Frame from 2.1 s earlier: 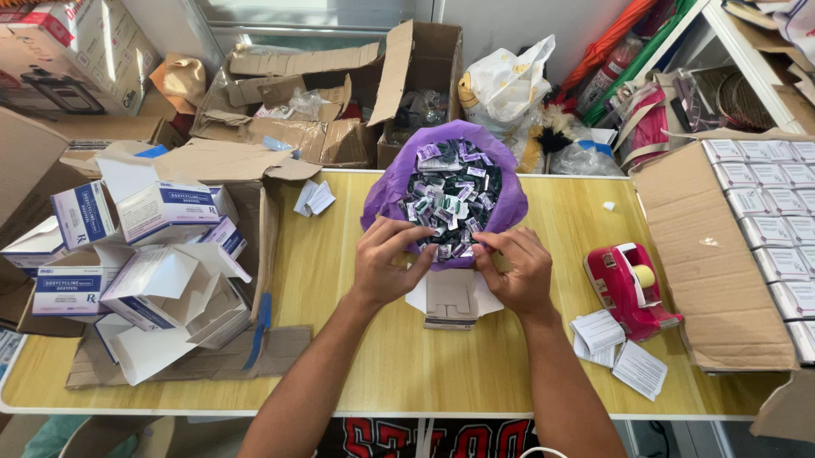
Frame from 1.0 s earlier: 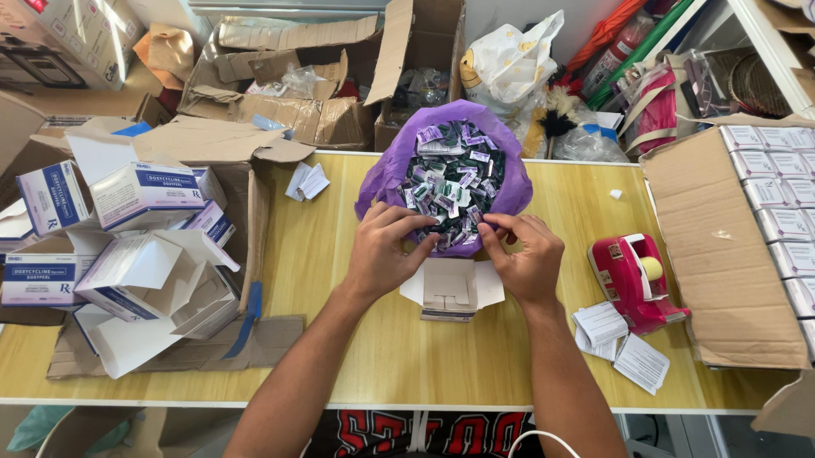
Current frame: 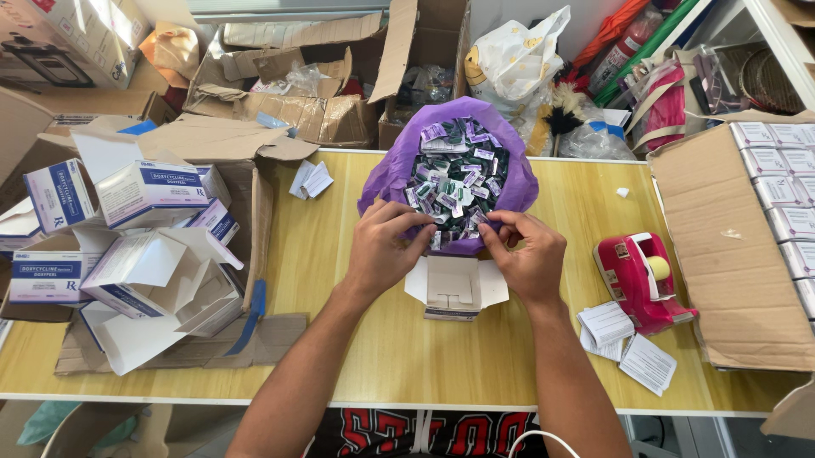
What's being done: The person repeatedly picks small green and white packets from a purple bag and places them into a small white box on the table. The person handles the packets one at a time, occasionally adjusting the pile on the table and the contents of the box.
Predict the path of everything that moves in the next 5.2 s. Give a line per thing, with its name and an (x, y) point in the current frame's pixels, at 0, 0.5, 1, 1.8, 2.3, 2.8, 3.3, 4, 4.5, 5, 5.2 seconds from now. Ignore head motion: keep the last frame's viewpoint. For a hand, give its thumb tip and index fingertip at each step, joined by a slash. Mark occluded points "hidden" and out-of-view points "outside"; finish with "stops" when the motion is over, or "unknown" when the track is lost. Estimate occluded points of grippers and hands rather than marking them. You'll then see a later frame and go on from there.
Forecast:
small green and white packet: hidden (483, 228) (476, 266) (435, 285) (435, 285) (435, 285) (435, 285) (435, 285) (435, 285) hidden hidden
small green and white packet: hidden hidden hidden (471, 200) (477, 241) (454, 287) (454, 287) (454, 287) (454, 287) hidden hidden
small green and white packet: hidden hidden hidden hidden hidden hidden (478, 199) (480, 243) (476, 274) (459, 285) (459, 285)
left hand: (431, 229)/(428, 221) (434, 232)/(430, 218) (429, 225)/(427, 211) (428, 226)/(428, 212) (449, 253)/(451, 236) (441, 258)/(447, 244) (449, 254)/(449, 232) (467, 229)/(471, 217) (456, 240)/(455, 226) (449, 277)/(445, 266) (442, 246)/(439, 225)
right hand: (481, 227)/(491, 216) (487, 227)/(492, 221) (479, 270)/(486, 260) (476, 211)/(481, 194) (473, 252)/(473, 245) (482, 253)/(485, 238) (475, 206)/(476, 198) (487, 238)/(491, 234) (477, 267)/(482, 260) (480, 218)/(486, 203) (445, 215)/(458, 174)

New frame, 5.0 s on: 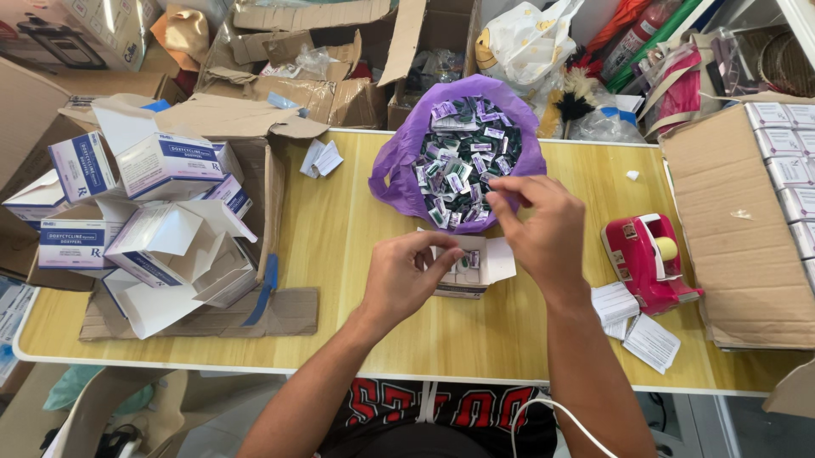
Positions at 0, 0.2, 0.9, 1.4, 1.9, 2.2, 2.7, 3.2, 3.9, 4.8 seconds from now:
bunch of green and white packets: hidden hidden (456, 165) (489, 193) (453, 219) (456, 225) hidden hidden hidden hidden
bunch of green and white packets: hidden hidden hidden hidden hidden hidden hidden hidden (461, 139) (431, 184)
left hand: (458, 254)/(454, 244) (452, 223)/(449, 202) (450, 179)/(451, 153) (464, 195)/(479, 181) (443, 208)/(451, 205) (454, 227)/(461, 212) (475, 245)/(474, 232) (456, 194)/(448, 144) (464, 154)/(462, 138) (440, 192)/(445, 179)
right hand: (489, 195)/(496, 181) (455, 193)/(468, 152) (461, 173)/(466, 150) (475, 203)/(491, 173) (477, 257)/(483, 220) (490, 232)/(496, 203) (496, 220)/(499, 204) (476, 180)/(488, 139) (493, 149)/(493, 134) (473, 255)/(471, 219)

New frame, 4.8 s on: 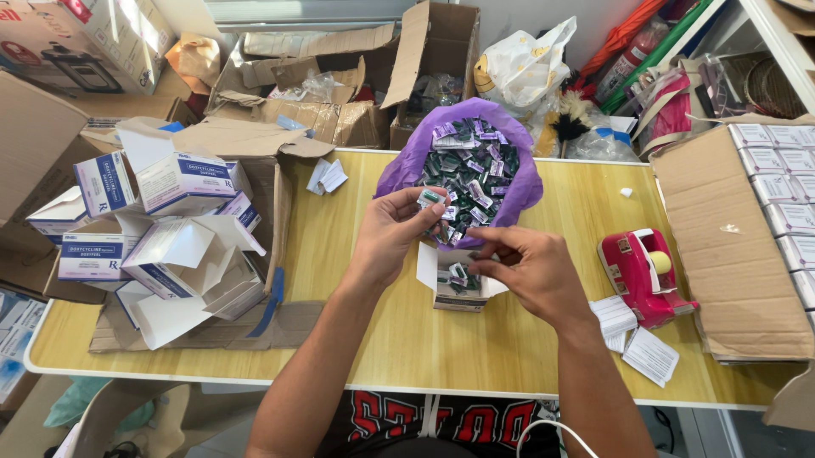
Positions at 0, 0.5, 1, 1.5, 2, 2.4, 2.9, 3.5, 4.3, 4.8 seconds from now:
bunch of green and white packets: (432, 200) (439, 208) (441, 218) (445, 228) (435, 236) (453, 253) (447, 246) (449, 254) hidden hidden
left hand: (440, 207)/(445, 194) (450, 216)/(453, 202) (449, 224)/(448, 216) (450, 237)/(445, 224) (447, 241)/(441, 232) (471, 261)/(445, 236) (474, 261)/(467, 235) (486, 274)/(465, 242) (456, 195)/(464, 180) (471, 183)/(469, 162)
right hand: (473, 268)/(470, 233) (457, 266)/(470, 229) (474, 251)/(476, 234) (479, 262)/(481, 247) (481, 255)/(483, 239) (468, 253)/(469, 240) (501, 235)/(493, 226) (504, 237)/(497, 229) (478, 194)/(473, 176) (472, 181)/(476, 163)

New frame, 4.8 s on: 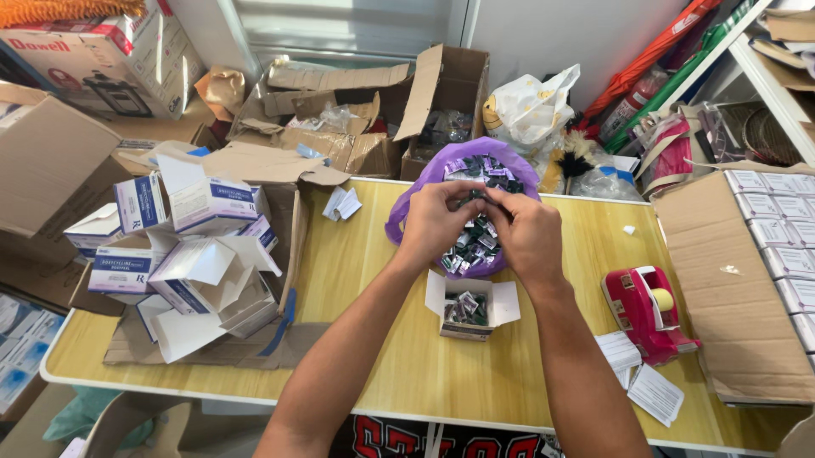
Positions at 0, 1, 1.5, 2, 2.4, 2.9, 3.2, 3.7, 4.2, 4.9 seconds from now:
bunch of green and white packets: (472, 198) (475, 215) (447, 228) (462, 250) (460, 259) (440, 253) (454, 254) (454, 252) (439, 249) (428, 239)
left hand: (482, 204)/(481, 184) (478, 214)/(479, 208) (458, 227)/(456, 222) (457, 245)/(459, 238) (462, 257)/(462, 250) (460, 256)/(455, 249) (469, 259)/(465, 257) (471, 248)/(469, 249) (455, 244)/(451, 245) (443, 231)/(444, 243)
right hand: (483, 202)/(488, 185) (487, 216)/(498, 208) (500, 236)/(513, 229) (483, 260)/(483, 246) (482, 271)/(486, 248) (493, 271)/(495, 258) (496, 264)/(497, 256) (470, 282)/(480, 262) (491, 270)/(501, 260) (486, 283)/(495, 268)

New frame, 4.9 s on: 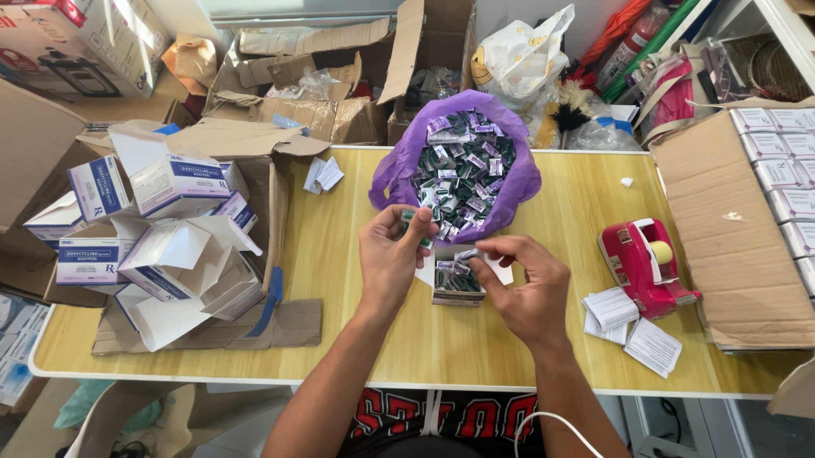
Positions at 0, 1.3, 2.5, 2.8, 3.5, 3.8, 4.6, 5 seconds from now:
bunch of green and white packets: hidden hidden hidden hidden hidden hidden (466, 177) (489, 179)
left hand: (425, 208)/(427, 220) (443, 208)/(459, 241) (454, 213)/(465, 206) (426, 314)/(420, 305) (467, 256)/(467, 238) (455, 215)/(449, 177) (465, 188)/(452, 166) (474, 175)/(477, 160)
right hand: (472, 261)/(481, 245) (482, 249)/(484, 240) (490, 250)/(496, 245) (504, 246)/(507, 240) (509, 215)/(510, 205) (470, 205)/(472, 164) (475, 182)/(480, 164) (475, 186)/(482, 167)

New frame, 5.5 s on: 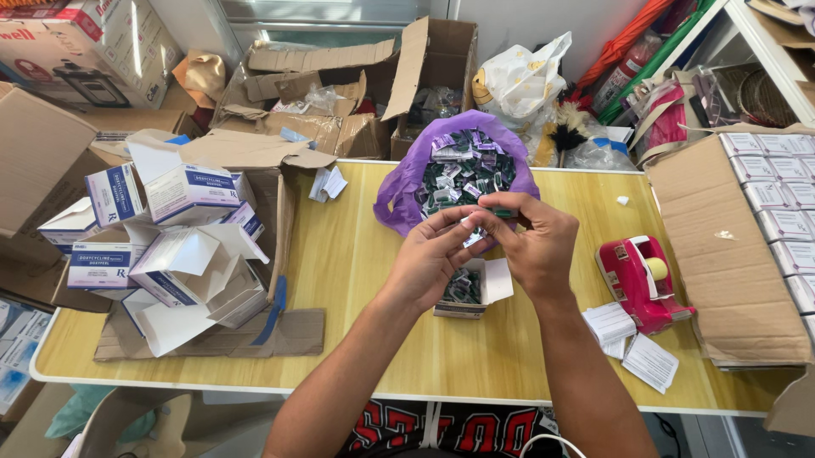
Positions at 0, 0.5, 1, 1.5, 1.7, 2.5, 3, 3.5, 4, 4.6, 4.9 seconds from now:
bunch of green and white packets: (484, 221) (463, 223) (463, 225) (442, 231) (449, 244) (460, 241) (456, 251) (449, 250) (436, 242) (461, 270) hidden
left hand: (466, 220)/(476, 214) (461, 218)/(467, 204) (471, 223)/(470, 216) (450, 230)/(449, 221) (454, 245)/(454, 236) (461, 239)/(461, 231) (460, 254)/(462, 237) (479, 253)/(474, 245) (475, 254)/(463, 240) (489, 283)/(471, 260) (455, 209)/(460, 179)
right hand: (477, 215)/(489, 199) (480, 224)/(477, 204) (483, 229)/(484, 212) (502, 230)/(505, 216) (480, 268)/(474, 248) (474, 253)/(479, 237) (491, 257)/(494, 240) (479, 266)/(480, 237) (484, 271)/(489, 240) (508, 244)/(508, 230) (476, 214)/(480, 179)

